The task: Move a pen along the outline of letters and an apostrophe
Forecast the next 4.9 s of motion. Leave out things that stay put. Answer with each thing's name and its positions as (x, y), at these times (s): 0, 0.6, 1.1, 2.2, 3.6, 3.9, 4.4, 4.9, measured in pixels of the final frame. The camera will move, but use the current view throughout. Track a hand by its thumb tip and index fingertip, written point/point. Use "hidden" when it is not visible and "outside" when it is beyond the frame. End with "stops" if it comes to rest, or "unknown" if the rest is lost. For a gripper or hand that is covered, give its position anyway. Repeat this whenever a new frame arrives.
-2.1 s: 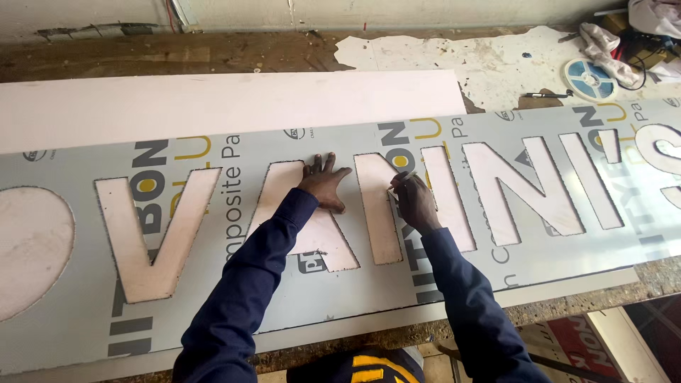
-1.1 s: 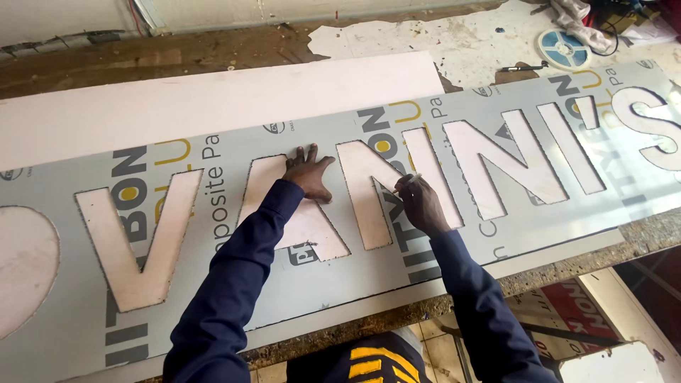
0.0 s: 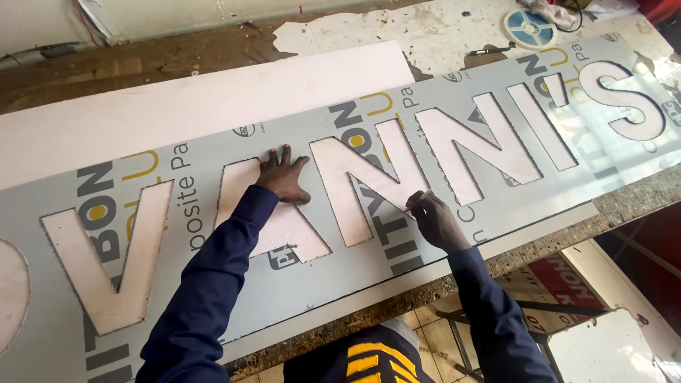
thin dark pen: (418, 200) (432, 209) (434, 210) (459, 207) (449, 188) (449, 186) (455, 199) (431, 211)
left hand: (305, 200)/(306, 159) (307, 199)/(307, 159) (307, 197)/(307, 161) (319, 204)/(322, 180) (320, 204)/(309, 179) stops
right hand: (409, 204)/(409, 206) (423, 213)/(424, 214) (422, 214)/(424, 215) (448, 210)/(448, 207) (439, 189)/(436, 189) (441, 192)/(439, 193) (447, 206)/(449, 206) (423, 214)/(427, 216)

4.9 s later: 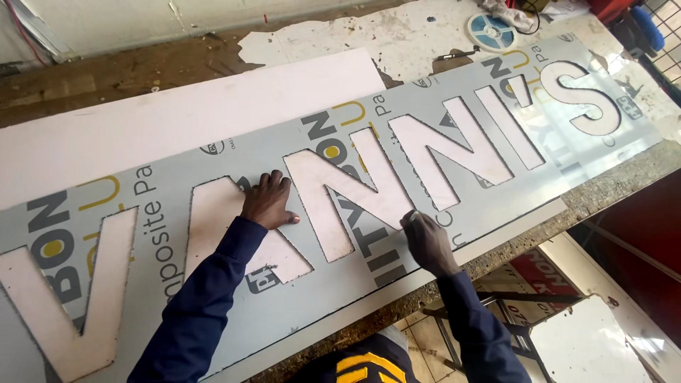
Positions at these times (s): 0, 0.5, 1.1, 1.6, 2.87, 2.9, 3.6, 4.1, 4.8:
thin dark pen: (410, 218) (400, 218) (356, 190) (341, 183) (321, 145) (322, 146) (338, 151) (323, 143) (365, 167)
left hand: (297, 220)/(284, 193) (296, 221)/(284, 193) (298, 223)/(284, 193) (299, 222)/(284, 192) (302, 224)/(286, 178) stops
right hand: (402, 222)/(406, 224) (391, 220)/(393, 220) (348, 193)/(352, 194) (338, 187)/(337, 192) (318, 151)/(315, 149) (318, 152)/(316, 149) (330, 154)/(329, 155) (320, 150)/(320, 149) (363, 177)/(363, 176)

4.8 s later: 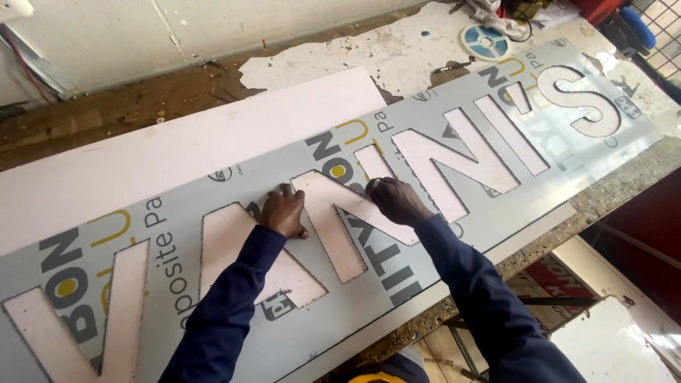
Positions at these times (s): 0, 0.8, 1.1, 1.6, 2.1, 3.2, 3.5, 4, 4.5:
thin dark pen: (373, 186) (354, 174) (339, 170) (381, 192) (396, 199) stops
right hand: (371, 197)/(372, 196) (353, 183)/(357, 184) (340, 178)/(340, 178) (379, 198)/(377, 197) (392, 206)/(391, 206) (393, 199)/(396, 200) stops

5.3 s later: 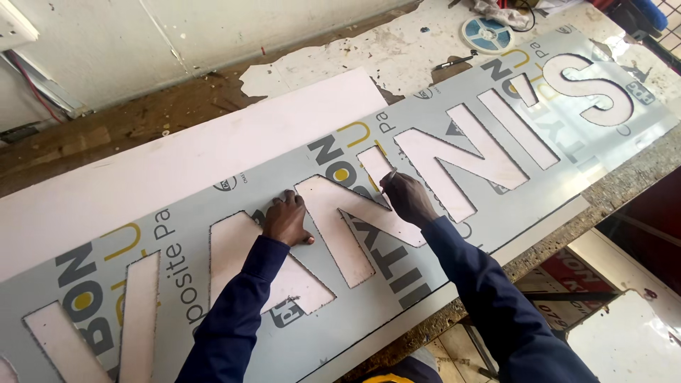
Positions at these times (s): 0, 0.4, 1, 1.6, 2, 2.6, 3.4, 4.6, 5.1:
thin dark pen: (389, 178) (381, 170) (364, 148) (365, 144) (385, 133) (359, 142) (395, 186) (389, 145) (385, 137)
right hand: (382, 185)/(385, 184) (375, 173)/(378, 174) (359, 152)/(364, 155) (361, 147)/(360, 149) (380, 137)/(378, 137) (354, 148)/(356, 149) (385, 188)/(388, 192) (381, 149)/(377, 150) (381, 144)/(381, 146)

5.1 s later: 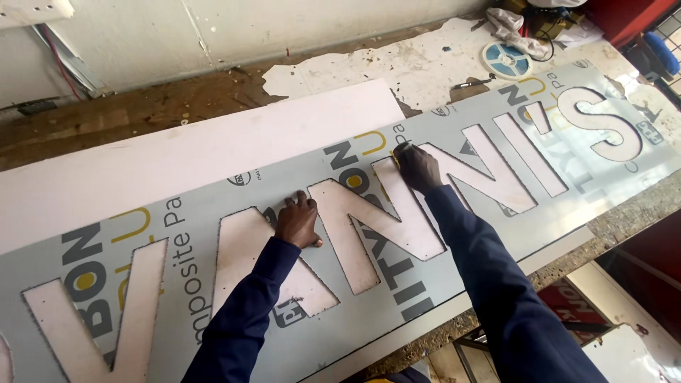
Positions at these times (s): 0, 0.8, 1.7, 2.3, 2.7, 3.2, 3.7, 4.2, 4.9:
thin dark pen: (403, 149) (423, 176) (438, 199) (448, 214) (450, 215) (423, 178) (404, 148) (408, 154) (439, 224)
right hand: (398, 155)/(398, 157) (421, 185)/(422, 186) (435, 206)/(433, 208) (444, 219)/(443, 222) (444, 221)/(443, 223) (417, 181)/(415, 184) (400, 152)/(397, 153) (400, 156)/(394, 157) (433, 220)/(425, 209)

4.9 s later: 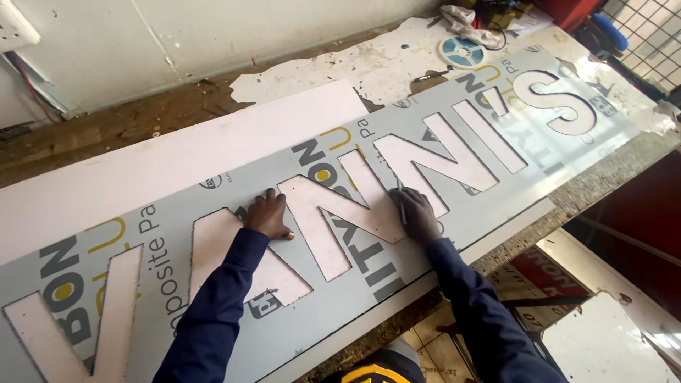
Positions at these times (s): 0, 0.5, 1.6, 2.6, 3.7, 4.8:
thin dark pen: (402, 206) (413, 204) (420, 199) (409, 119) (385, 124) (391, 130)
left hand: (293, 236)/(279, 206) (294, 238)/(288, 207) (385, 178)/(366, 139) (380, 173)/(368, 137) (373, 170)/(366, 140) (373, 166)/(369, 137)
right hand: (396, 203)/(388, 194) (407, 208)/(399, 199) (417, 198)/(407, 192) (399, 117)/(399, 128) (378, 124)/(382, 129) (385, 137)/(387, 143)

